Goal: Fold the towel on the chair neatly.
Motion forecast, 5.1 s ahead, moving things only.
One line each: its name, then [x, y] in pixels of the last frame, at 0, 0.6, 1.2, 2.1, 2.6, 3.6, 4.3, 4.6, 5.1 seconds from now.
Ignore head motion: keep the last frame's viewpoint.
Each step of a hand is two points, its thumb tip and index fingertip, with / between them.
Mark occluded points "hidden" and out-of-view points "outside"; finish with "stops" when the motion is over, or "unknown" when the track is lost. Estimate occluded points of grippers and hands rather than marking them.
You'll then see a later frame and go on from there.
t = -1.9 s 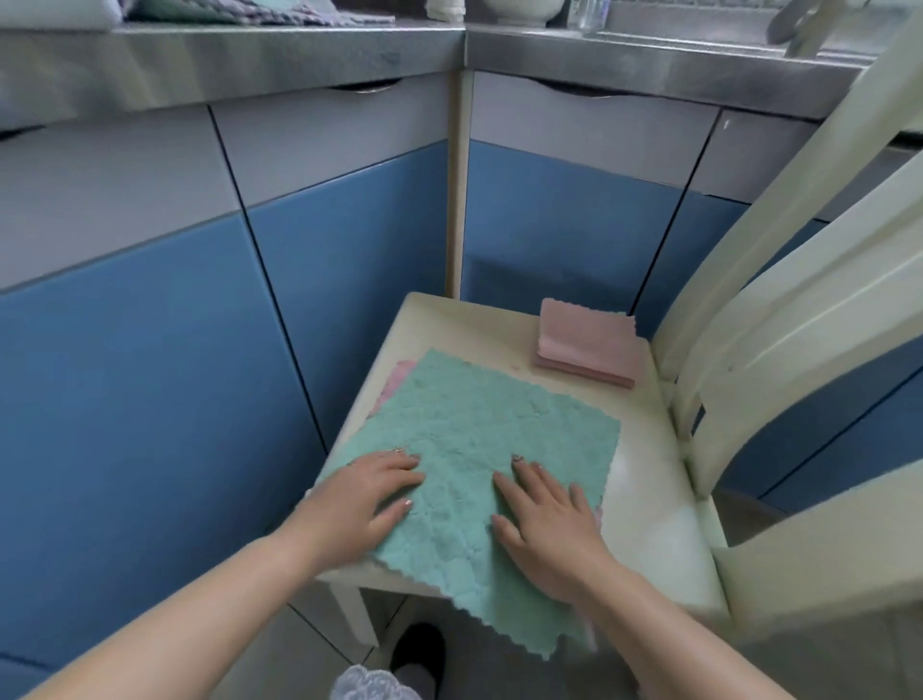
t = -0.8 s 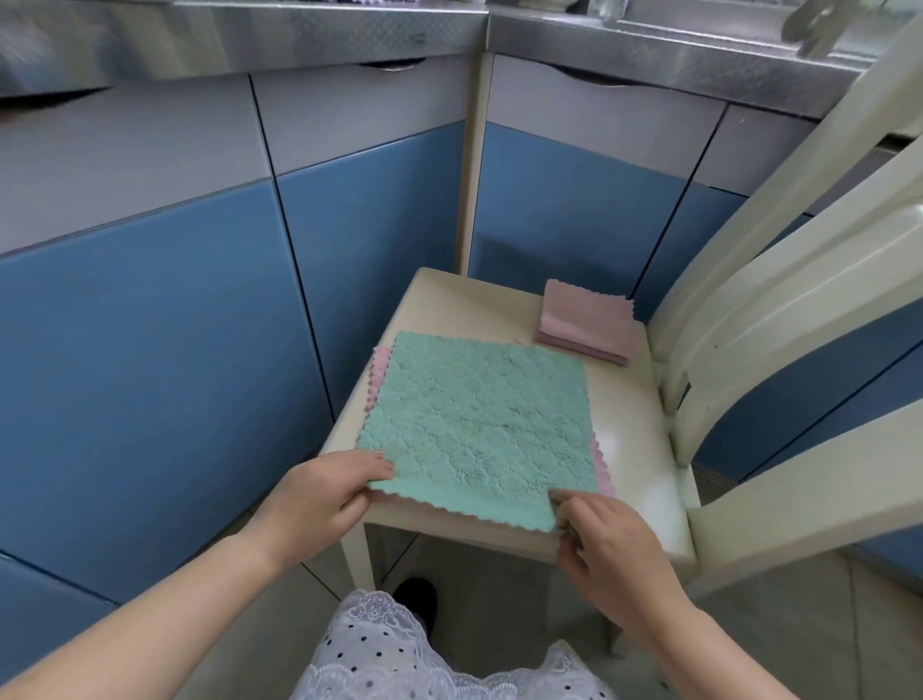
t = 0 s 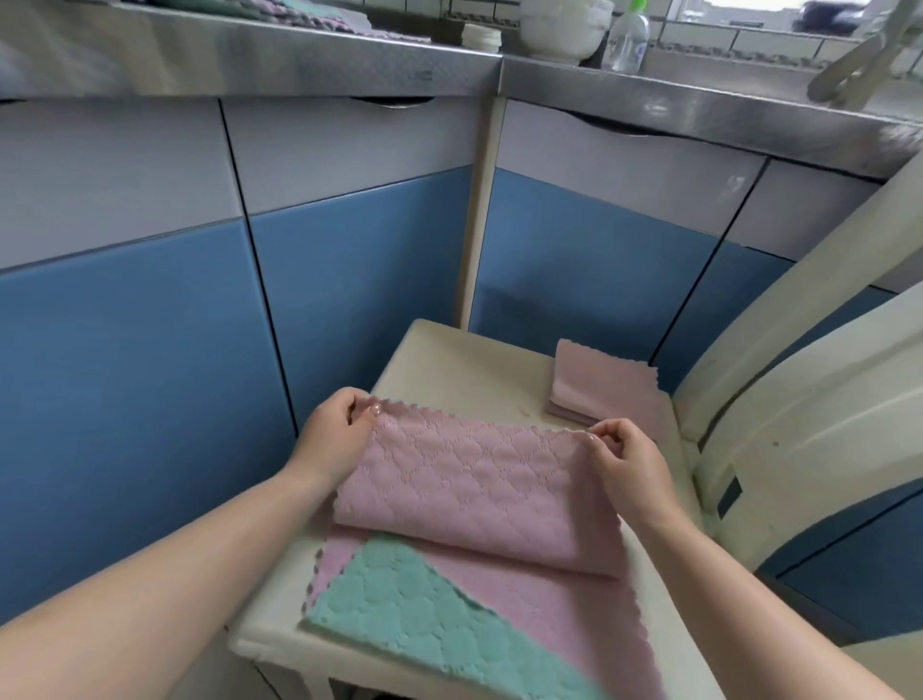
green and pink two-sided towel: [480, 488] [481, 482] [482, 479] [477, 469] [509, 462] [468, 543] [465, 516] [466, 491] [472, 490]
left hand: [373, 402]/[379, 408] [440, 412]/[446, 383] [427, 454]/[411, 408] [456, 501]/[447, 498] [428, 444]/[423, 421] [426, 496]/[474, 465] [423, 501]/[421, 514] [430, 448]/[433, 451] [447, 440]/[458, 395]
right hand: [585, 432]/[587, 439] [532, 443]/[528, 418] [537, 482]/[553, 442] [550, 558]/[525, 513] [601, 540]/[577, 506] outside/[448, 623] [487, 482]/[483, 450] [507, 483]/[510, 427] [492, 454]/[508, 411]

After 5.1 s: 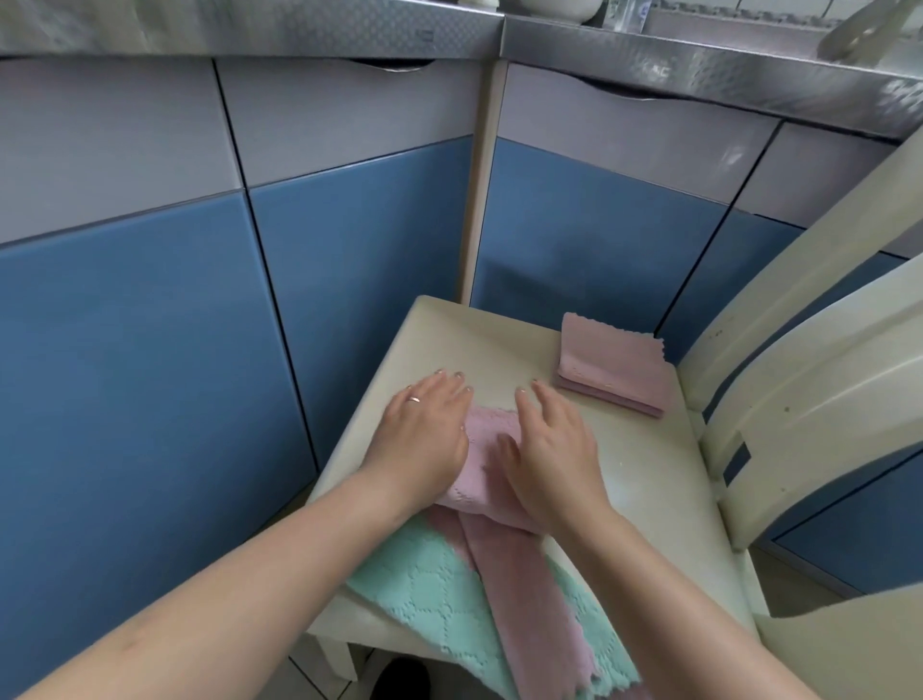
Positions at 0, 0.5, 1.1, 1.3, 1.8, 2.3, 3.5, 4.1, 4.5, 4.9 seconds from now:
green and pink two-sided towel: [486, 462] [480, 460] [494, 452] [496, 450] [513, 431] [573, 398] [620, 352] [607, 351] [617, 355] [617, 355]
green and pink two-sided towel: [487, 577] [487, 577] [487, 577] [487, 577] [487, 577] [487, 577] [487, 577] [487, 577] [487, 577] [504, 598]
left hand: [461, 413]/[469, 369] [464, 446]/[457, 401] [452, 428]/[449, 420] [459, 426]/[461, 415] [480, 424]/[500, 413] [520, 343]/[538, 366] [592, 308]/[581, 295] [606, 349]/[590, 315] [507, 392]/[527, 381] [450, 442]/[471, 428]
right hand: [505, 425]/[519, 384] [488, 465]/[504, 426] [502, 461]/[569, 413] [499, 462]/[568, 412] [520, 450]/[573, 412] [610, 406]/[634, 364] [676, 347]/[666, 329] [618, 352]/[638, 330] [578, 401]/[564, 414] [513, 568]/[540, 540]

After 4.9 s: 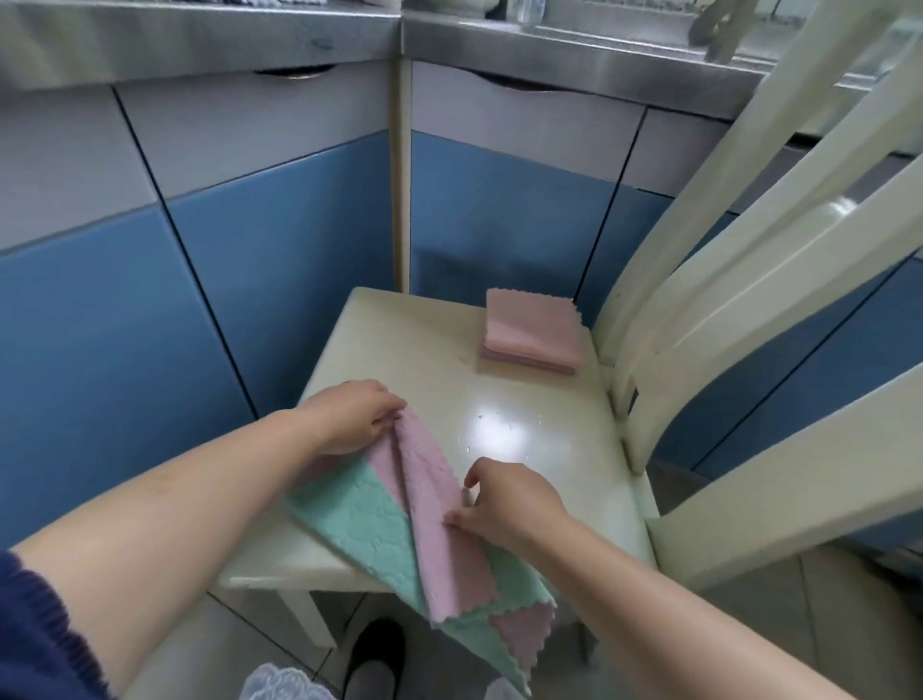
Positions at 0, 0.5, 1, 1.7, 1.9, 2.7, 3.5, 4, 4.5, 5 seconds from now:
green and pink two-sided towel: [418, 520] [425, 510] [444, 461] [432, 480] [431, 485] [429, 475] [441, 441] [437, 441] [441, 475] [421, 560]
left hand: [387, 415]/[407, 402] [374, 422]/[372, 427] [384, 366]/[387, 340] [392, 510]/[394, 476] [373, 512]/[374, 503] [342, 425]/[342, 425] [369, 390]/[355, 359] [417, 445]/[388, 395] [366, 473]/[390, 443] [352, 580]/[408, 529]
right hand: [446, 511]/[470, 487] [479, 452]/[481, 453] [499, 372]/[501, 354] [460, 525]/[456, 480] [480, 593]/[490, 549] [527, 457]/[527, 465] [522, 389]/[531, 382] [455, 447]/[471, 404] [487, 508]/[517, 475] [512, 612]/[456, 535]

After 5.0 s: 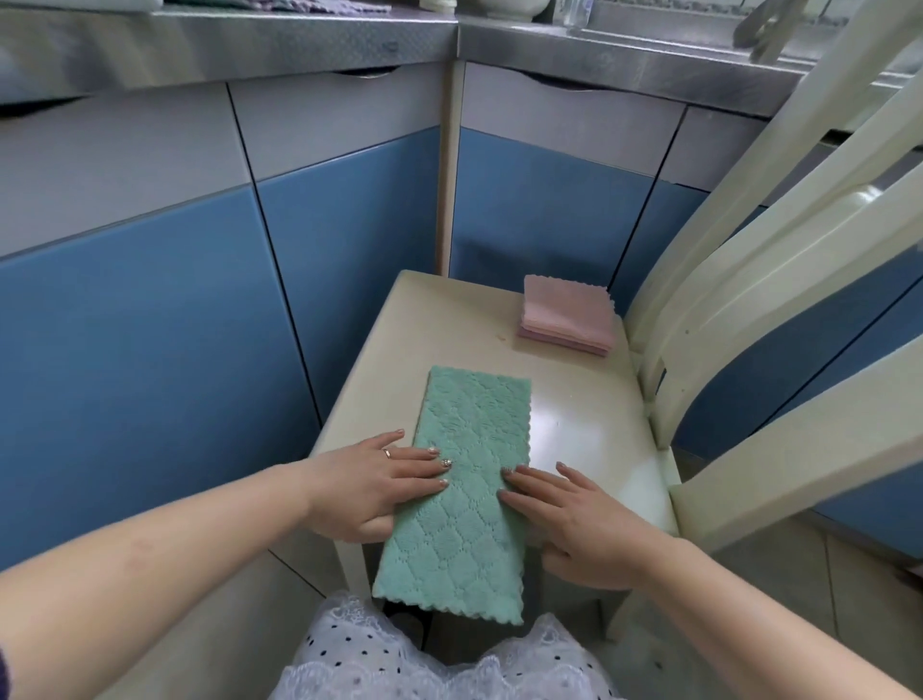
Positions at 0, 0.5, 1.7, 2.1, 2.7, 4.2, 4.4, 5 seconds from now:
green and pink two-sided towel: [467, 488] [471, 465] [471, 404] [470, 417] [470, 411] [568, 303] [566, 309] [562, 295]
left hand: [404, 508]/[451, 474] [401, 486]/[444, 462] [455, 399]/[462, 366] [447, 398]/[437, 365] [460, 395]/[458, 392] [543, 292]/[527, 287] [543, 296]/[510, 303] [540, 286]/[535, 299]
right hand: [543, 545]/[494, 481] [519, 513]/[500, 494] [469, 401]/[467, 370] [489, 407]/[506, 377] [495, 401]/[521, 364] [601, 303]/[613, 303] [595, 303]/[612, 320] [583, 293]/[584, 308]

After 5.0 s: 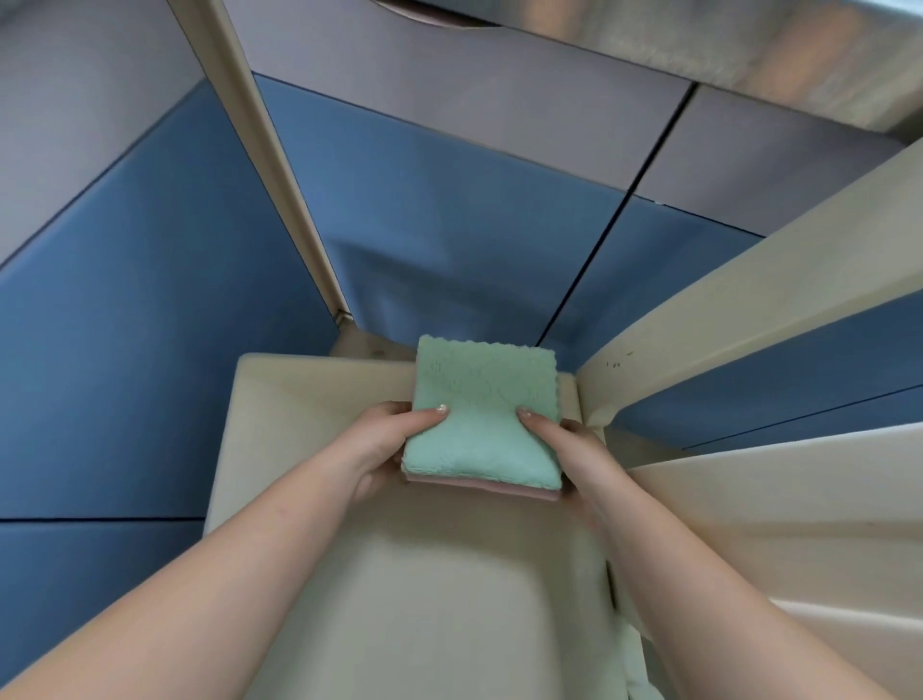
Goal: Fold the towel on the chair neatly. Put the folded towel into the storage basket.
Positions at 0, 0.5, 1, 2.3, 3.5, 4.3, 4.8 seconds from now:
green and pink two-sided towel: [480, 483] outside hidden hidden hidden hidden hidden
green and pink two-sided towel: [485, 411] outside hidden hidden hidden hidden hidden
folded pink towels: [482, 489] outside hidden hidden hidden hidden hidden
left hand: [449, 413]/[446, 416] [82, 669]/[161, 565] unknown
right hand: [515, 412]/[520, 418] [295, 585]/[396, 461] unknown

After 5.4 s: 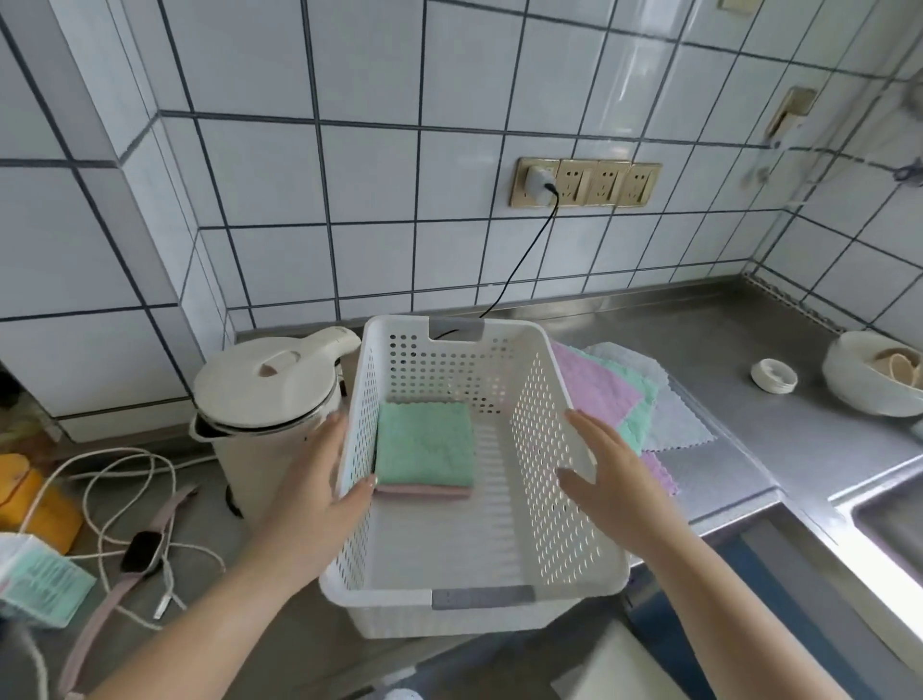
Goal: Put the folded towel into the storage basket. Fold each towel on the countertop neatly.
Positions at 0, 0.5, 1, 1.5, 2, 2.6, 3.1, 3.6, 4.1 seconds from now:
green and pink two-sided towel: [424, 489] [424, 489] [503, 426] [625, 363] [684, 318] [716, 321] [747, 308] [747, 308] hidden
green and pink two-sided towel: [425, 445] [425, 445] [508, 381] [631, 329] [681, 293] [704, 301] [726, 292] stops
folded pink towels: [424, 495] [424, 495] [502, 433] [624, 369] [684, 322] [716, 324] [748, 311] [748, 311] hidden
white perforated storage basket: [469, 469] [463, 476] [558, 425] [682, 352] [725, 306] [739, 315] [758, 304] [780, 288] [780, 287]
left hand: [373, 470]/[356, 397] [353, 522]/[375, 468] [453, 423]/[489, 382] [616, 338]/[642, 300] [686, 305]/[693, 268] [726, 324]/[729, 292] [759, 324]/[723, 297] [764, 309]/[727, 291] [694, 316]/[686, 303]
right hand: [554, 468]/[561, 404] [598, 533]/[562, 486] [718, 488]/[680, 434] [813, 394]/[801, 347] [819, 324]/[796, 303] [828, 320]/[806, 305] [793, 303]/[787, 295] [767, 327]/[757, 324] [738, 319]/[737, 299]

